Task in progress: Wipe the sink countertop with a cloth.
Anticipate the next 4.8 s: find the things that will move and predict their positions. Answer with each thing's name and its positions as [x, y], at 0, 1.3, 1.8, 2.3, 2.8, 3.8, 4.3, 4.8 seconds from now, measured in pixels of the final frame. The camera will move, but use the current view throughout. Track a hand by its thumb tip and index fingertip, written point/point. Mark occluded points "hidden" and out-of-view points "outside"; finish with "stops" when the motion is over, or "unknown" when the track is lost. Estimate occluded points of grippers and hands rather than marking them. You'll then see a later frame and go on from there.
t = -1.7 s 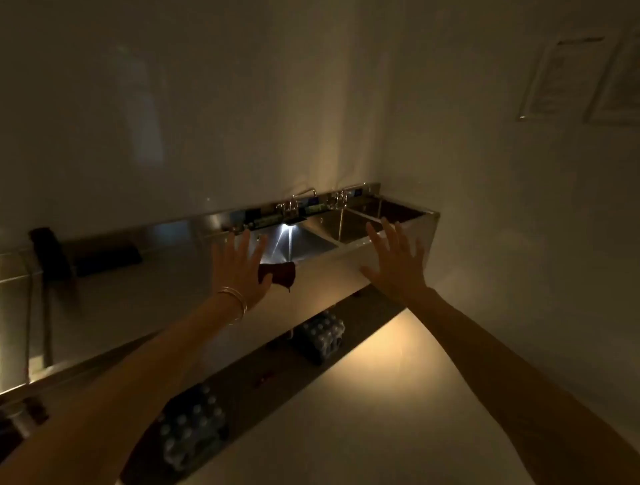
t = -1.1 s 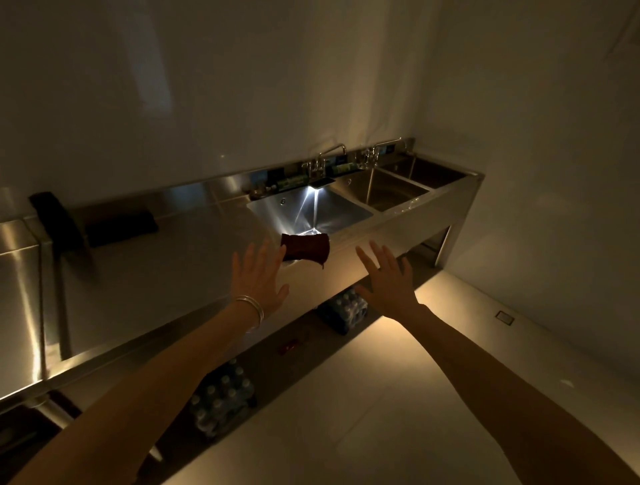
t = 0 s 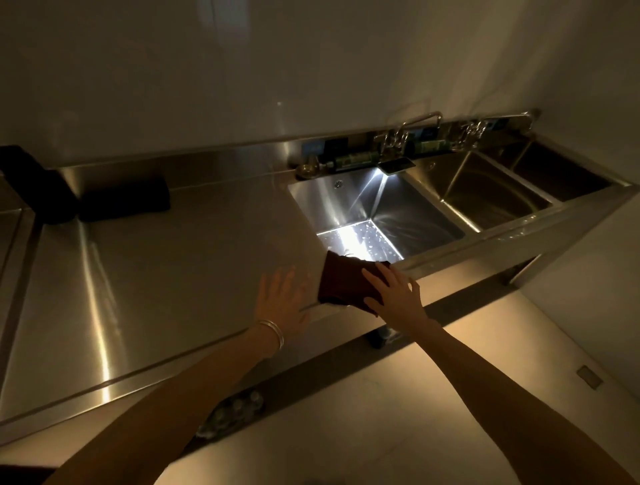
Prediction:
dark red cloth: [352, 281] [366, 281] [385, 275] [406, 267] [415, 267] [460, 254] [474, 234] [442, 252]
left hand: [312, 307]/[307, 269] [318, 293]/[319, 261] [338, 301]/[332, 273] [366, 294]/[351, 271] [381, 291]/[357, 275] [423, 272]/[403, 250] [456, 260]/[429, 243] [438, 267]/[405, 246]
right hand: [364, 297]/[365, 267] [355, 281]/[354, 275] [366, 278]/[374, 270] [392, 271]/[394, 266] [403, 275]/[405, 266] [454, 265]/[452, 252] [468, 235]/[460, 229] [445, 256]/[430, 250]

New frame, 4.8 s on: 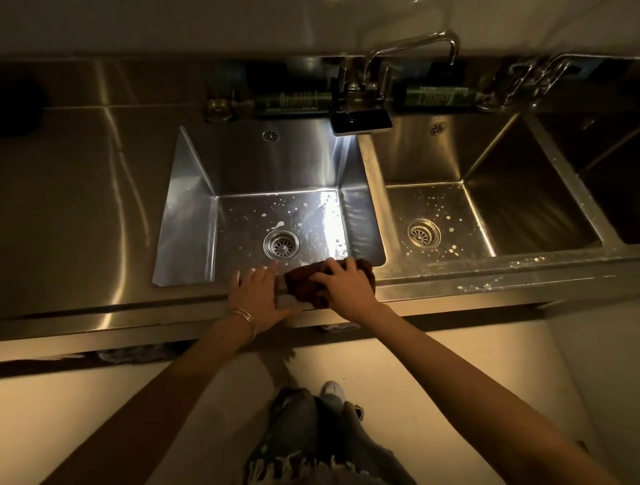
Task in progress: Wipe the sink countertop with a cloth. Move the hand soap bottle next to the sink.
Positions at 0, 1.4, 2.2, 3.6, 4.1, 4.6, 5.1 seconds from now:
dark red cloth: [327, 281] [373, 282] [378, 199] [333, 150] [314, 146] [324, 146] [328, 133]
dark green pump soap bottle: [288, 103] [288, 103] [288, 103] [288, 103] [288, 103] [295, 103] [272, 105]
left hand: [300, 303]/[274, 257] [269, 318]/[256, 270] [355, 277]/[340, 242] [279, 139]/[278, 112] [278, 118]/[282, 87] [275, 113]/[281, 88] [257, 121]/[256, 95]
right hand: [322, 290]/[311, 272] [350, 294]/[362, 277] [366, 209]/[367, 196] [320, 158]/[325, 147] [300, 152]/[308, 142] [308, 152]/[314, 142] [314, 142]/[319, 131]

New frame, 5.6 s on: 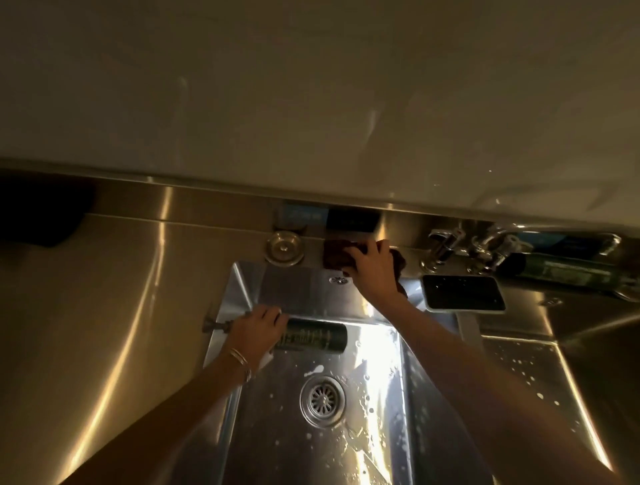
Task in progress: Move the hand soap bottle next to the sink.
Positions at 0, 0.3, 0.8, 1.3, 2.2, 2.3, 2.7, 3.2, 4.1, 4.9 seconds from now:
dark red cloth: [362, 259] [357, 262] [353, 265] [369, 324] [395, 337] [398, 337] [400, 339] [399, 353] [331, 244] [358, 308]
dark green pump soap bottle: [295, 334] [291, 332] [291, 327] [287, 308] [368, 212] [357, 209] [358, 215] [399, 219] [411, 222] [411, 222]
round metal drain stopper: [284, 248] [284, 248] [284, 248] [284, 248] [284, 248] [284, 248] [284, 248] [284, 248] [273, 266] [276, 250]
left hand: [256, 386]/[271, 338] [251, 381]/[272, 334] [255, 371]/[274, 326] [243, 334]/[268, 297] [358, 232]/[372, 231] [351, 243]/[369, 239] [359, 253]/[323, 225] [398, 247]/[376, 227] [274, 268]/[275, 260] [275, 250]/[279, 245]
right hand: [347, 263]/[347, 245] [346, 268]/[342, 252] [349, 274]/[340, 255] [371, 340]/[359, 307] [402, 345]/[391, 318] [403, 345]/[393, 319] [405, 349]/[396, 326] [403, 364]/[395, 337] [329, 248]/[325, 229] [359, 324]/[346, 305]

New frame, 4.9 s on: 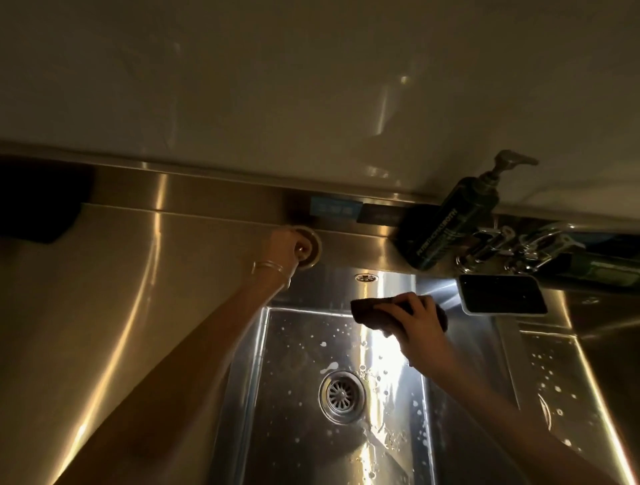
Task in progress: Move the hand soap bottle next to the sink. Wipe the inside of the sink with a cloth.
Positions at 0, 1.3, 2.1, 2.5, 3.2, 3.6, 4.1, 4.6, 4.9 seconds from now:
dark red cloth: [394, 314] [325, 300] [315, 305] [345, 303] [379, 287] [394, 296] [398, 308] [354, 313] [318, 297]
left hand: [301, 249]/[305, 243] [239, 330]/[223, 294] [239, 333]/[227, 294] [244, 346]/[252, 311] [243, 344]/[251, 316] [243, 345]/[252, 315] [243, 345]/[249, 316] [243, 344]/[249, 317] [237, 330]/[236, 293]
right hand: [395, 331]/[382, 310] [314, 307]/[306, 288] [307, 309]/[297, 295] [336, 307]/[329, 295] [378, 295]/[373, 281] [390, 300]/[384, 288] [399, 312]/[391, 300] [349, 310]/[343, 302] [312, 298]/[302, 284]

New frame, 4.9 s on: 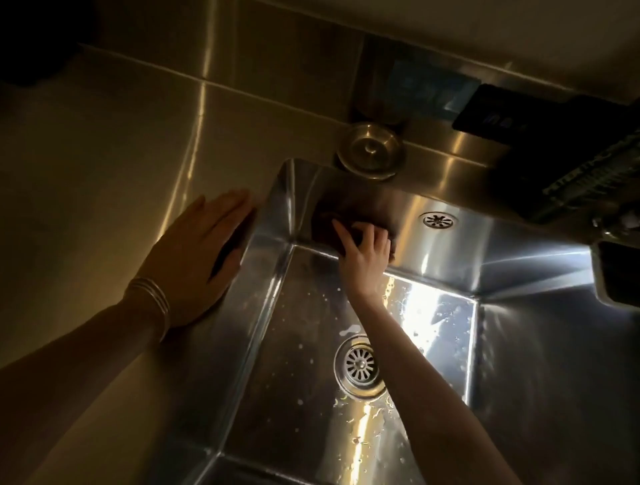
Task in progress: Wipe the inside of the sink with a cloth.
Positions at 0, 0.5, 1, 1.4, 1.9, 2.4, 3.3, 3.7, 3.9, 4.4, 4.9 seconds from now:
dark red cloth: [360, 240] [327, 257] [314, 288] [315, 292] [296, 281] [283, 257] [275, 277] [247, 337] [262, 330] [258, 331] [233, 384]
left hand: [245, 247]/[253, 197] [247, 250]/[252, 201] [240, 243]/[250, 203] [239, 243]/[249, 201] [236, 244]/[247, 203] [235, 243]/[246, 202] stops
right hand: [352, 240]/[342, 219] [318, 248]/[307, 234] [311, 305]/[296, 299] [305, 319]/[311, 267] [301, 301]/[305, 259] [281, 274]/[291, 227] [274, 299]/[285, 255] [241, 371]/[257, 312] [261, 346]/[270, 300] [260, 350]/[269, 304] [232, 413]/[243, 354]

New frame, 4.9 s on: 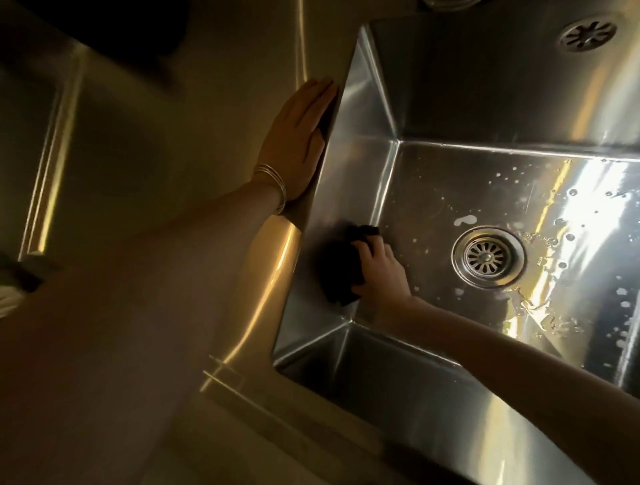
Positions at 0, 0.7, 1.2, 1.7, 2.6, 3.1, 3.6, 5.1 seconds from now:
dark red cloth: [350, 264] [339, 287] [349, 296] [364, 247] [362, 339] [357, 335] [380, 344] [453, 367]
left hand: [319, 125]/[327, 90] [318, 125]/[326, 88] [319, 126]/[326, 88] [321, 123]/[327, 84] [294, 316]/[271, 270] [289, 313]/[270, 269] [289, 318]/[270, 272] [291, 319]/[268, 269]
right hand: [352, 285]/[356, 240] [337, 309]/[340, 262] [354, 313]/[355, 275] [372, 267]/[367, 228] [375, 344]/[345, 330] [381, 349]/[342, 328] [410, 354]/[362, 332] [488, 395]/[433, 360]

